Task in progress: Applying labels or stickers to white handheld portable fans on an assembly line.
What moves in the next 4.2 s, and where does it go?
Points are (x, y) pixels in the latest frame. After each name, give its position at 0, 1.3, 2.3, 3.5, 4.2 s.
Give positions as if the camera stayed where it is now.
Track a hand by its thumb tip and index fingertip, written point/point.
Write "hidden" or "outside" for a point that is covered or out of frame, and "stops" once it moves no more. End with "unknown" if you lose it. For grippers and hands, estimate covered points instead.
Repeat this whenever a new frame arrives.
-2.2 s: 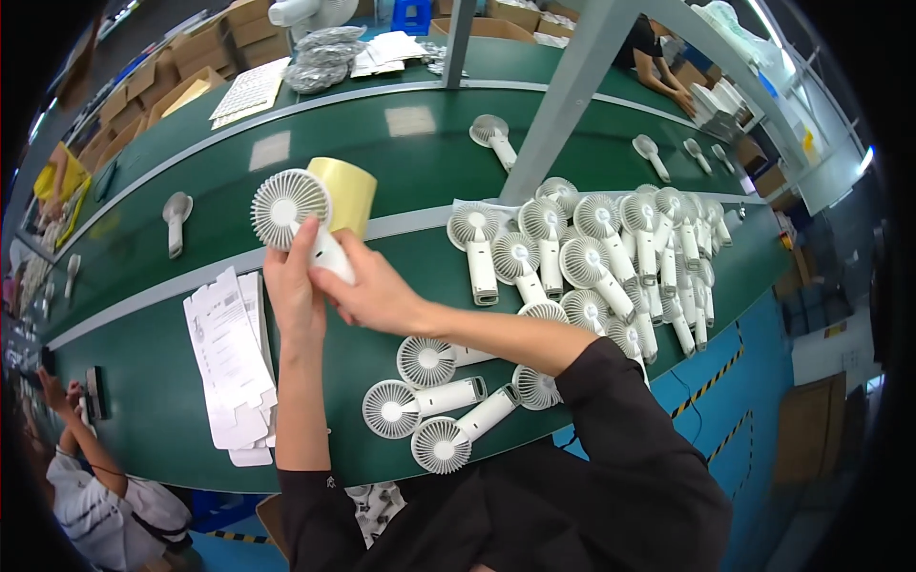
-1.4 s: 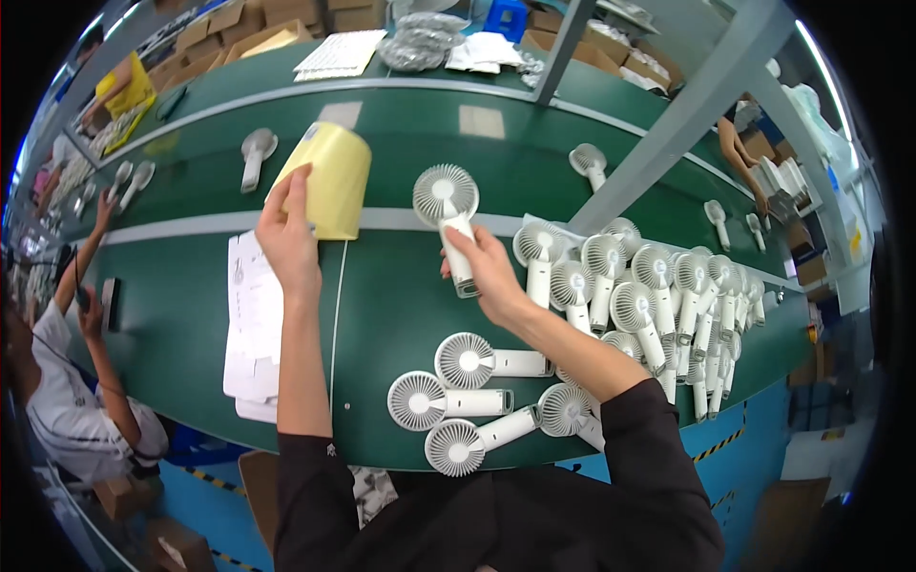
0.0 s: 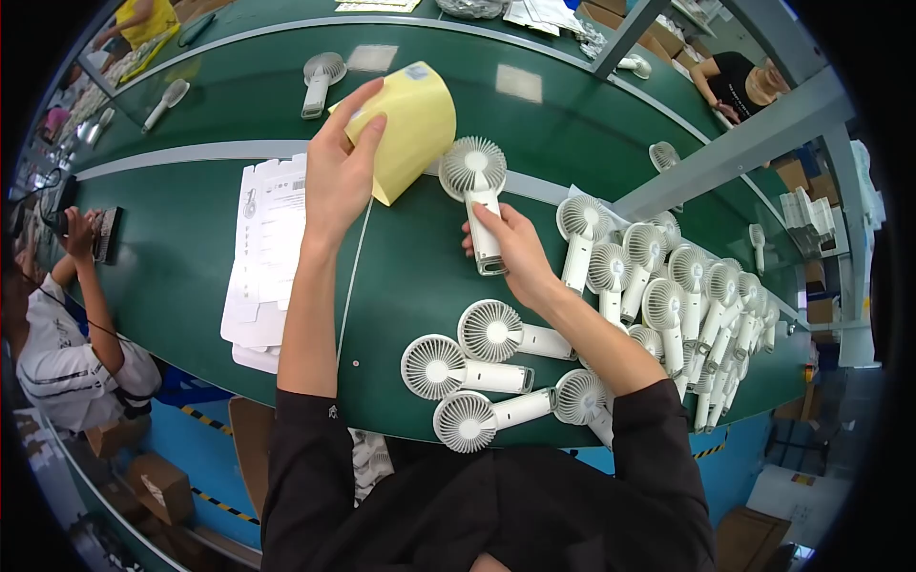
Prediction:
white handheld fan: (478, 197) (456, 258) (456, 258) (456, 258) (458, 229)
yellow sticker backing sheet: (405, 129) (470, 206) (459, 184) hidden (358, 129)
small round sticker: (417, 71) (455, 158) (470, 133) (462, 202) (462, 201)
left hand: (385, 112)/(387, 84) (463, 182)/(473, 118) (443, 168)/(447, 142) unknown
right hand: (478, 203)/(469, 218) (466, 164)/(462, 155) (485, 134)/(480, 131) (465, 198)/(474, 197) (447, 237)/(482, 174)

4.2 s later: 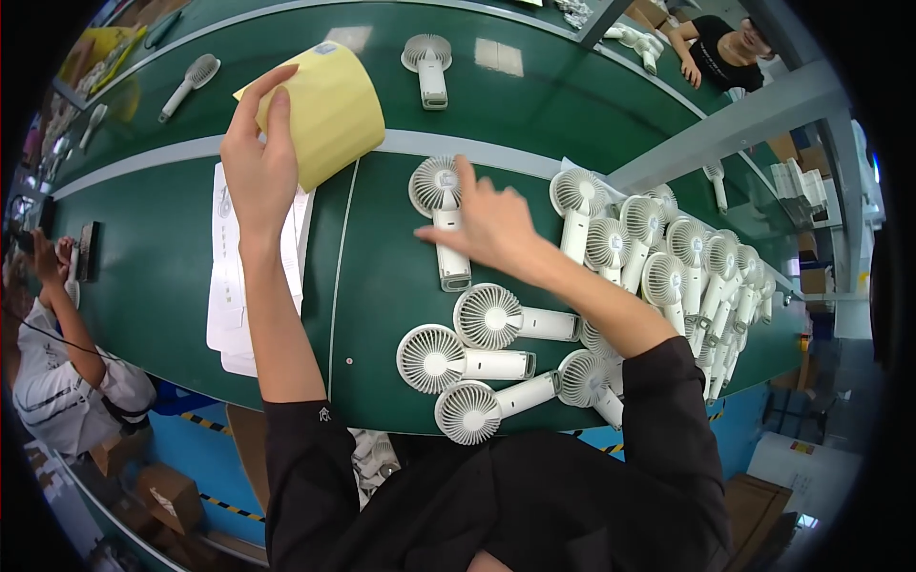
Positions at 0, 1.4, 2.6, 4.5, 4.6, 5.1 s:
white handheld fan: (445, 214) (469, 73) (679, 115) stops
yellow sticker backing sheet: (326, 114) (333, 115) (458, 128) (357, 124) (352, 126) (359, 142)
white handheld fan: (429, 69) (429, 69) (409, 131) (467, 162) (461, 167) (442, 170)
small round sticker: (447, 182) (461, 42) hidden hidden hidden hidden
small round sticker: (325, 49) (352, 56) hidden (357, 60) (354, 61) (373, 89)
left hand: (281, 93)/(297, 73) (296, 93)/(314, 78) (414, 121)/(419, 113) (315, 91)/(319, 81) (302, 99)/(306, 83) (325, 110)/(335, 101)
right hand: (433, 221)/(466, 151) (455, 86)/(449, 94) (431, 148)/(406, 161) (457, 175)/(451, 170) (439, 185)/(437, 181) (421, 193)/(423, 187)

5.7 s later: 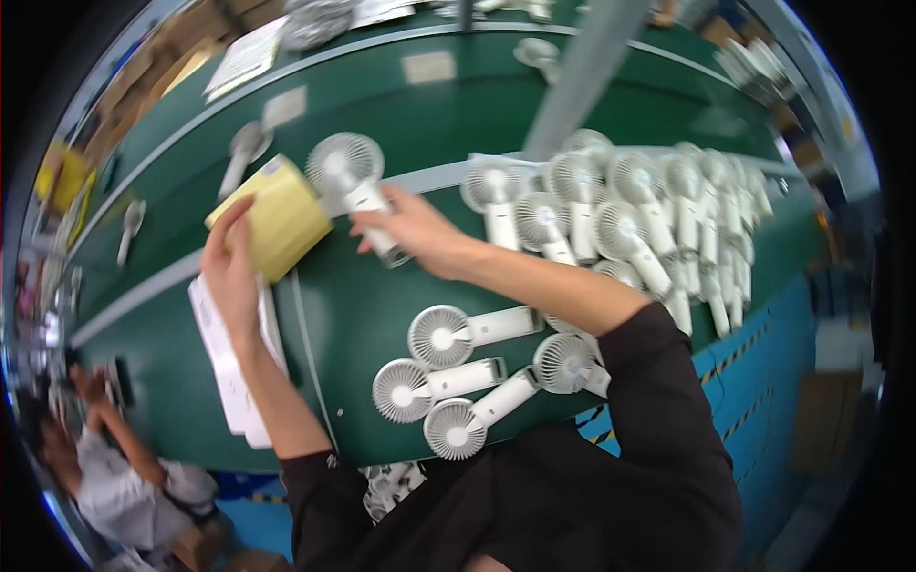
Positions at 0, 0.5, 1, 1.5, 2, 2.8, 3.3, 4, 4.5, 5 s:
yellow sticker backing sheet: (276, 217) (266, 227) (280, 239) (273, 246) (268, 234) (272, 239) (276, 235) (257, 236) (239, 252) (242, 251)
white handheld fan: (359, 192) (351, 230) (350, 269) stops
small round sticker: (270, 167) (265, 175) (298, 188) (288, 190) (277, 191) hidden hidden (334, 188) (365, 226) (365, 226)
left hand: (238, 219)/(245, 203) (242, 216)/(239, 195) (257, 221)/(257, 205) (241, 226)/(243, 211) (245, 223)/(255, 207) (246, 221)/(257, 202) (257, 222)/(270, 205) (229, 220)/(239, 204) (188, 229)/(191, 218) (188, 231)/(192, 220)
right hand: (353, 218)/(355, 210) (352, 241)/(357, 241) (293, 196)/(297, 174) (272, 211)/(273, 190) (284, 194)/(282, 181) (283, 187)/(284, 176) (278, 188)/(263, 176) (337, 193)/(342, 186) (364, 226)/(376, 216) (365, 225)/(378, 217)

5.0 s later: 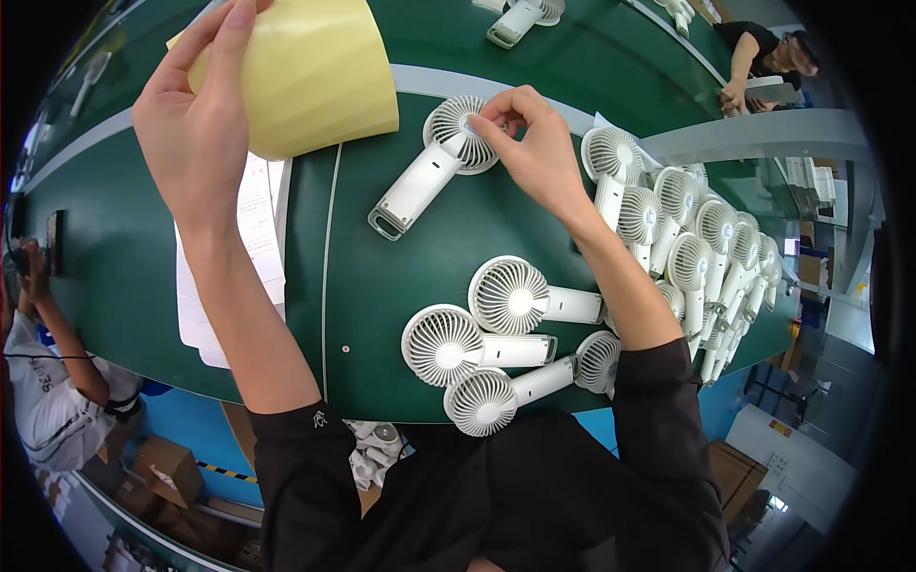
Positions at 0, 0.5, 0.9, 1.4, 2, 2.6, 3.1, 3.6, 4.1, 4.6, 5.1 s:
yellow sticker backing sheet: (312, 79) (306, 58) (274, 46) (275, 61) (368, 68) (497, 58) (507, 41) (512, 71) (480, 62) (515, 57) (529, 38)
white handheld fan: (438, 160) (450, 164) (420, 152) (575, 32) (628, 13) stops
white handheld fan: (522, 17) (522, 17) (522, 17) (522, 17) (524, 4) (360, 60) (395, 32) (393, 34) (336, 59) (400, 27) (398, 9)
small round sticker: (468, 124) (467, 120) (528, 64) (579, 24) hidden hidden hidden hidden hidden hidden hidden
left hand: (243, 10)/(252, 3) (226, 2)/outside (177, 19)/outside (164, 36)/(194, 8) (329, 17)/outside (391, 63)/(386, 8) (414, 30)/(433, 16) (435, 45)/(433, 26) (390, 82)/(395, 29) (392, 25)/(413, 37) (390, 9)/(420, 24)
right hand: (473, 123)/(486, 122) (468, 106)/(474, 86) (416, 191)/(452, 115) (548, 30)/(580, 41) (517, 21)/(513, 26) (394, 154)/(379, 111) (397, 111)/(388, 87) (386, 115)/(390, 68) (362, 169)/(373, 176) (394, 104)/(388, 71) (364, 105)/(377, 68)

